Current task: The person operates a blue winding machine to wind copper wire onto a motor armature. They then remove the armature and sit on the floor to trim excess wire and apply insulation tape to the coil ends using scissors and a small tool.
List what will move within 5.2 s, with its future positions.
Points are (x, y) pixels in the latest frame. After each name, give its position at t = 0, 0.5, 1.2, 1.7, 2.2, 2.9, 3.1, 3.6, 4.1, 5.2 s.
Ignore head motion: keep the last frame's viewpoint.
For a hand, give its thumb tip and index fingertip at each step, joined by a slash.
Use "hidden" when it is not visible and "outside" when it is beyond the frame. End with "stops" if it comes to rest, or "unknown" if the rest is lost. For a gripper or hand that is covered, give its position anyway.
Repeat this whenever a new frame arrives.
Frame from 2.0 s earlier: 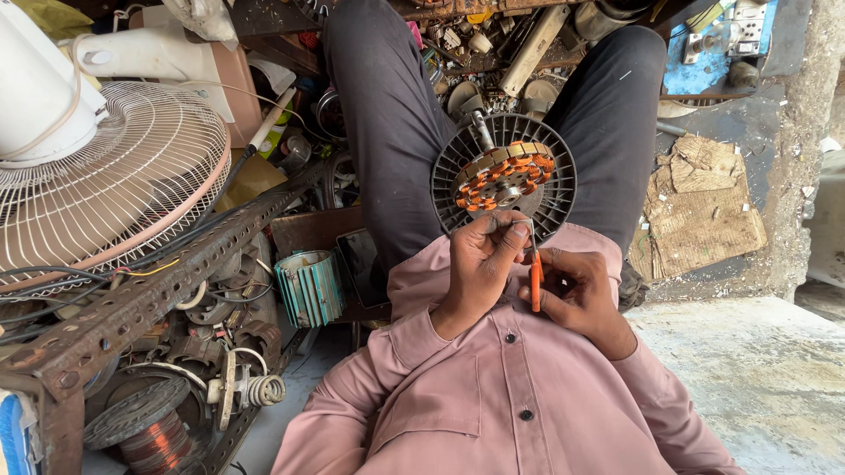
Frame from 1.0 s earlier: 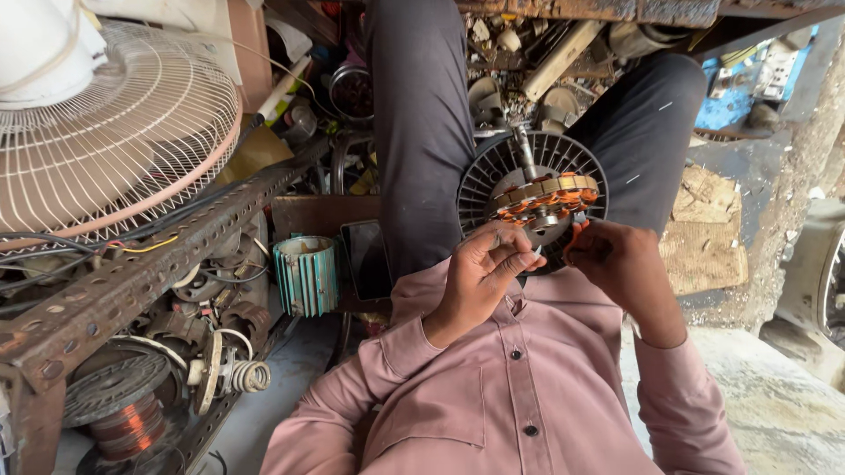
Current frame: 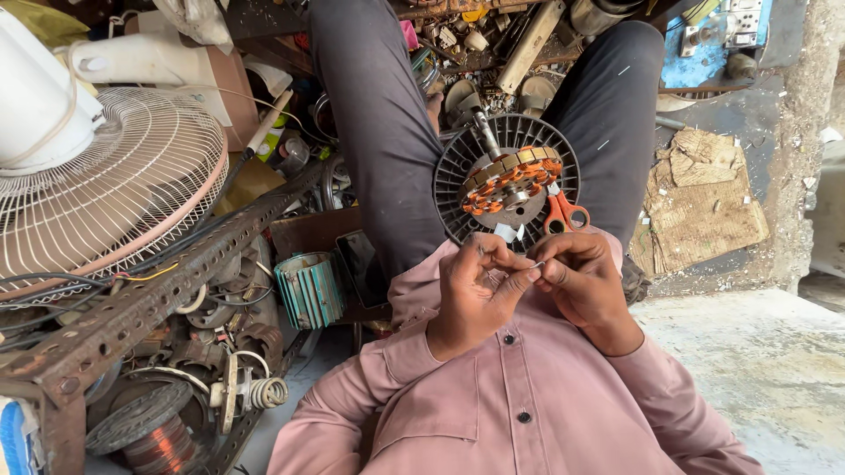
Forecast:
small white insulation paper piece: (536, 265) (531, 260) (535, 256) (536, 260) (541, 223) (534, 191) (531, 187) (521, 187) (516, 188) (518, 201)
left hand: (533, 269)/(507, 259) (522, 260)/(511, 247) (534, 256)/(528, 256) (537, 260)/(530, 258) (513, 222)/(509, 209) (512, 197)/(510, 172) (511, 200)/(510, 177) (508, 202)/(507, 176) (510, 196)/(509, 168) (514, 207)/(498, 183)
right hand: (551, 268)/(545, 262) (530, 265)/(534, 259) (545, 262)/(540, 252) (541, 259)/(541, 252) (553, 226)/(553, 216) (552, 196)/(544, 181) (555, 191)/(541, 174) (544, 194)/(532, 172) (530, 191)/(527, 173) (529, 203)/(540, 191)

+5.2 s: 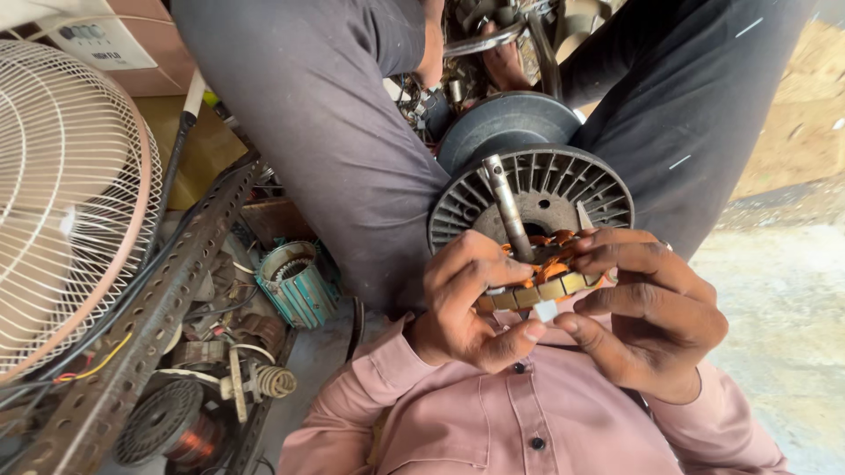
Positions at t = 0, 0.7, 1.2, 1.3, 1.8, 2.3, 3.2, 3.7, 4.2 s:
copper-wound motor armature with shaft: (539, 277) (516, 269) (495, 198) (500, 197) (531, 230) (545, 276) (539, 270) (522, 278) (512, 283)
small white insulation paper piece: (545, 311) hidden hidden hidden hidden (569, 300) (543, 308) (540, 302) (535, 301)
left hand: (538, 323)/(520, 268) (490, 275)/(489, 241) (468, 171)/(467, 150) (472, 170)/(469, 145) (526, 209)/(517, 177) (551, 289)/(545, 252) (540, 299)/(553, 256) (515, 303)/(514, 275) (521, 298)/(512, 275)
right hand: (560, 321)/(579, 299) (558, 330)/(549, 313) (549, 292)/(559, 299) (559, 272)/(573, 279) (597, 258)/(605, 260) (594, 302)/(595, 304) (572, 327)/(557, 305) (556, 301)/(556, 302) (554, 294)/(547, 296)

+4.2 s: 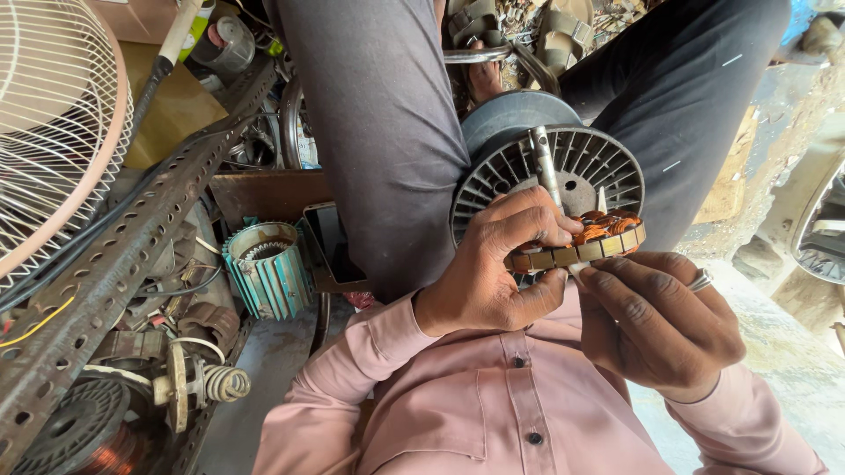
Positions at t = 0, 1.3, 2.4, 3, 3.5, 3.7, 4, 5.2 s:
orange-handled scissors: (602, 203) (602, 203) (602, 203) (602, 203) (602, 203) (602, 203) (600, 231) (574, 319)
copper-wound motor armature with shaft: (573, 241) (574, 229) (568, 225) (582, 231) (574, 245) (561, 227) stops
small white insulation paper piece: (577, 269) (587, 288) (589, 292) (586, 288) hidden hidden hidden hidden
small white insulation paper piece: hidden hidden hidden hidden hidden (527, 264) (527, 264) (556, 294)
left hand: (557, 269)/(556, 243) (581, 294)/(562, 256) (584, 300)/(553, 269) (577, 287)/(569, 258) (538, 271)/(528, 238) (506, 288)/(488, 255) (525, 292)/(520, 284) (550, 294)/(552, 284)
right hand: (594, 263)/(593, 261) (593, 292)/(623, 272) (594, 291)/(590, 260) (598, 298)/(615, 284) (603, 272)/(611, 260) (554, 280)/(550, 265) (561, 266)/(557, 256) (563, 335)/(576, 297)

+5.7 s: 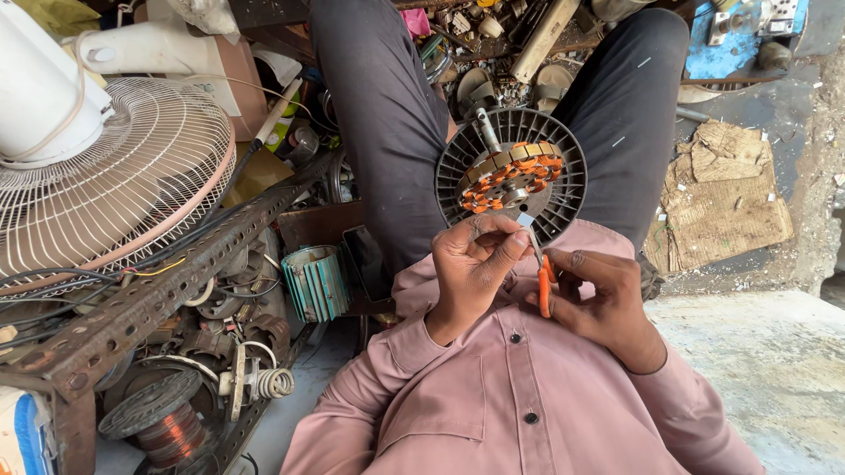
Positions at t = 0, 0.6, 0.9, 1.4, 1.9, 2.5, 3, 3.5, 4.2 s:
orange-handled scissors: (543, 273) (552, 275) (551, 283) (552, 282) (553, 282) (594, 194) (562, 195) (568, 199) (568, 199)
small white insulation paper piece: (527, 236) (532, 236) (539, 240) (538, 238) (534, 243) (514, 229) (523, 231) (546, 257) (539, 260)
left hand: (521, 236)/(521, 227) (528, 240)/(528, 235) (534, 244)/(534, 240) (532, 241)/(531, 236) (530, 245)/(530, 240) (511, 234)/(513, 224) (515, 234)/(513, 232) (541, 261)/(533, 249) (529, 266)/(516, 255)
right hand: (531, 293)/(543, 253) (548, 297)/(551, 261) (539, 308)/(540, 263) (540, 312)/(539, 266) (539, 310)/(544, 278) (578, 217)/(598, 206) (560, 221)/(561, 211) (564, 259)/(556, 255) (541, 268)/(543, 262)

